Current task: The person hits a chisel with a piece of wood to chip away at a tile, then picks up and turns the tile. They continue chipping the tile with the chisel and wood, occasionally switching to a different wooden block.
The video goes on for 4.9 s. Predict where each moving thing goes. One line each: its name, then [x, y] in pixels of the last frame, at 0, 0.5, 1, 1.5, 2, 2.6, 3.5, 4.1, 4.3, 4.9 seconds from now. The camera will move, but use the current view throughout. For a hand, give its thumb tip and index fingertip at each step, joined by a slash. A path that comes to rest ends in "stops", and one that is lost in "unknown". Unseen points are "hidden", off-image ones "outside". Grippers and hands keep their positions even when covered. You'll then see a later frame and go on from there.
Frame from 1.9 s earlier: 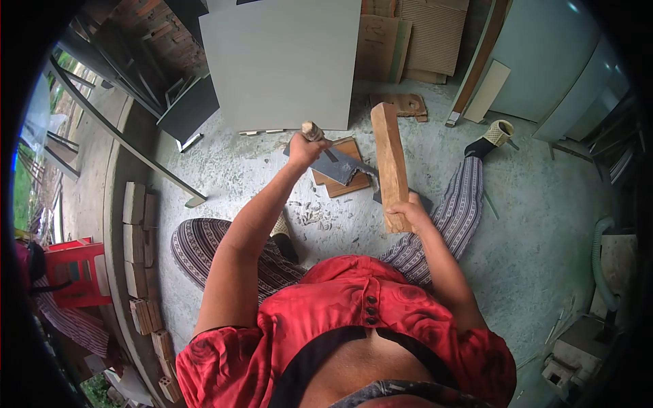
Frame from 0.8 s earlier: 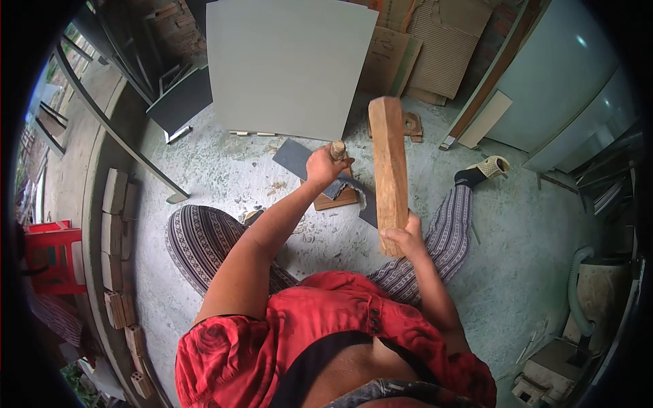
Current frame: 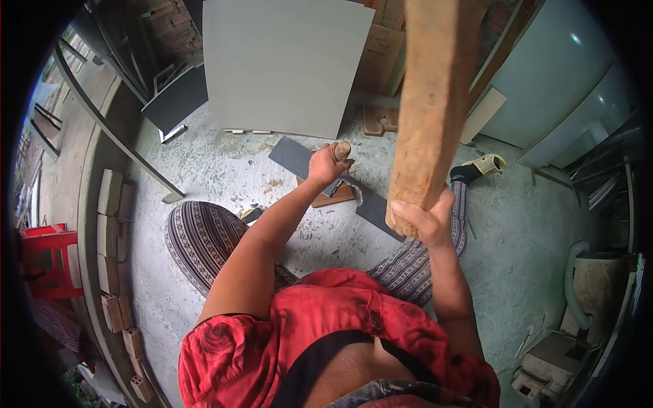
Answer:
wood-handled chisel: [342, 157] [334, 155] [329, 155] [303, 164] [318, 164] [325, 161] [328, 161] [330, 162] [324, 157] [322, 161]
long wooden block: [431, 117] [381, 151] [356, 173] [372, 215] [373, 212] [346, 171] [392, 146] [370, 187] [378, 218] [374, 213]
left hand: [351, 163]/[341, 152] [344, 161]/[335, 151] [339, 163]/[332, 157] [310, 159]/[306, 154] [331, 169]/[321, 164] [338, 170]/[329, 162] [336, 169]/[331, 158] [336, 170]/[333, 160] [332, 167]/[326, 161] [335, 168]/[328, 164]
right hand: [395, 204]/[400, 181] [376, 214]/[377, 198] [363, 225]/[366, 211] [364, 236]/[366, 235] [366, 234]/[368, 233] [360, 224]/[368, 200] [380, 214]/[382, 196] [367, 234]/[367, 225] [369, 240]/[370, 236] [366, 236]/[369, 235]

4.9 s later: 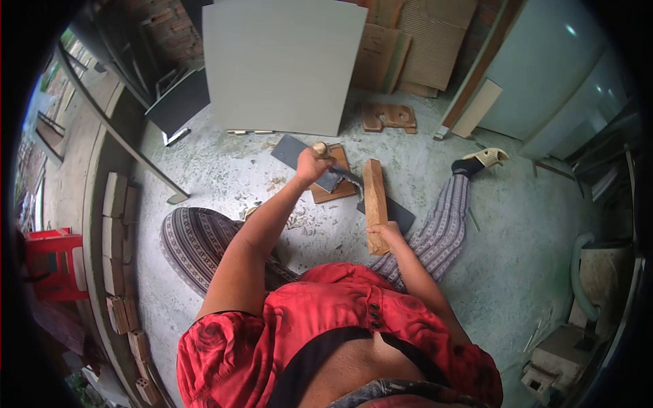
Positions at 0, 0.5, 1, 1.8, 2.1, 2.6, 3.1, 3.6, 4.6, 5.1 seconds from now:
wood-handled chisel: [322, 156] [330, 158] [334, 157] [338, 134] [254, 124] [274, 108] [278, 110] [280, 112] [287, 115] [290, 114]
long wooden block: [375, 206] [374, 204] [354, 170] [381, 195] stops
left hand: [335, 162]/[328, 159] [337, 168]/[332, 156] [341, 167]/[337, 155] [343, 156]/[337, 140] [277, 137]/[273, 124] [288, 129]/[280, 113] [291, 130]/[281, 118] [292, 134]/[283, 119] [296, 137]/[290, 121] [299, 137]/[292, 121]
right hand: [369, 229]/[371, 228] [371, 228]/[373, 223] [366, 215]/[371, 200] [409, 225]/[402, 207] [423, 307]/[401, 290] [288, 304]/[268, 297] [362, 266]/[346, 255] [367, 264]/[351, 256] [350, 247]/[349, 240] [350, 247]/[350, 240]

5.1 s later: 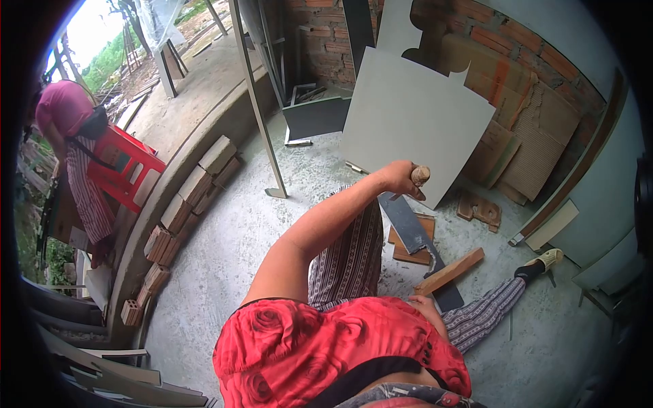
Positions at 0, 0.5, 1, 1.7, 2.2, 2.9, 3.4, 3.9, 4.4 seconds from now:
wood-handled chisel: [419, 177] [419, 179] [419, 180] [414, 188] [410, 193] [406, 194] [406, 193] [398, 195] [389, 194]
left hand: [420, 198]/[418, 183] [418, 198]/[416, 184] [419, 200]/[416, 185] [409, 207]/[410, 189] [400, 214]/[401, 198] [395, 216]/[396, 199] [393, 216]/[394, 198] [388, 220]/[390, 202] [390, 215]/[398, 194]

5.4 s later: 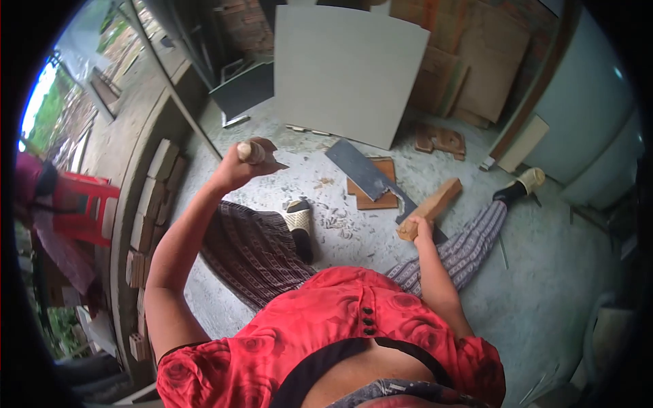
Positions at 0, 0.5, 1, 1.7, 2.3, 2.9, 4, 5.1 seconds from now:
wood-handled chisel: [252, 154] [373, 162] [374, 160] [366, 157] [344, 126] [357, 137] [366, 151] [365, 161]
long wooden block: [431, 208] [433, 212] [424, 187] [417, 201] [415, 210] stops
left hand: [278, 170]/[275, 153] [385, 164]/[379, 162] [385, 167]/[377, 160] [379, 158]/[371, 157] [351, 106]/[347, 119] [366, 117]/[359, 128] [380, 147]/[369, 146] [377, 166]/[365, 160]
right hand: [411, 218]/[417, 214] [419, 220]/[420, 218] [408, 228]/[422, 209] [406, 227]/[412, 216] [403, 232]/[411, 225] stops

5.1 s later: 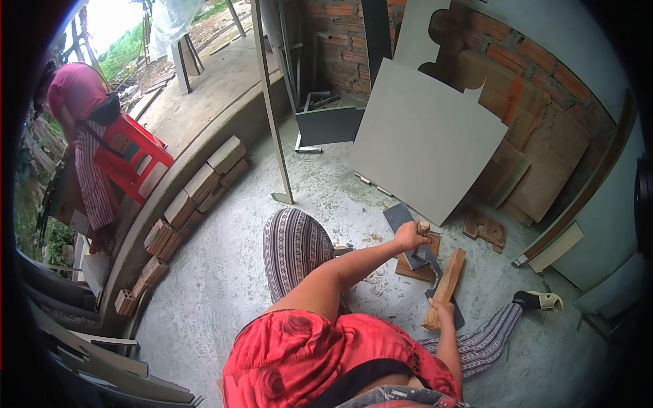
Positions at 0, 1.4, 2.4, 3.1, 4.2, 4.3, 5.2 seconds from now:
wood-handled chisel: [421, 234] [427, 239] [427, 239] [428, 239] [419, 233] [420, 234] [433, 243]
long wooden block: [445, 289] [444, 288] [445, 288] [445, 289] [446, 288] [446, 289] [504, 237]
left hand: [431, 242]/[422, 233] [430, 253]/[428, 237] [430, 252]/[429, 237] [429, 252]/[430, 237] [428, 241]/[426, 234] [428, 242]/[428, 233] [434, 252]/[435, 242]
right hand: [429, 301]/[435, 299] [429, 301]/[434, 299] [429, 304]/[434, 302] [430, 299]/[434, 299] [428, 302]/[436, 304] [428, 302]/[436, 305] [464, 282]/[477, 270]

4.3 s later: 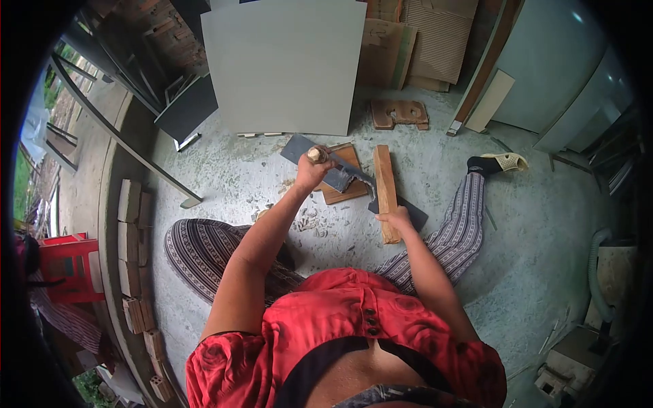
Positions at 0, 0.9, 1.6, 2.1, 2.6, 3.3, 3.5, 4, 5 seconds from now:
wood-handled chisel: [320, 159] [338, 161] [345, 159] [349, 159] [345, 154] [327, 153] [330, 153] [349, 152] [350, 154]
long wooden block: [387, 194] [409, 119] [372, 149] [387, 129] [381, 108] [396, 190] [389, 215] [397, 159] [370, 167]
left hand: [334, 162]/[329, 153] [344, 170]/[339, 159] [352, 173]/[346, 158] [353, 171]/[350, 158] [353, 165]/[351, 153] [336, 155]/[332, 153] [339, 157]/[336, 155] [354, 166]/[350, 151] [352, 170]/[352, 154]
right hand: [376, 217]/[387, 214] [386, 192]/[396, 170] [381, 212]/[390, 185] [378, 210]/[389, 179] [373, 202]/[386, 171] [387, 223]/[389, 214] [379, 233]/[381, 230] [388, 211]/[394, 198] [376, 218]/[388, 198]

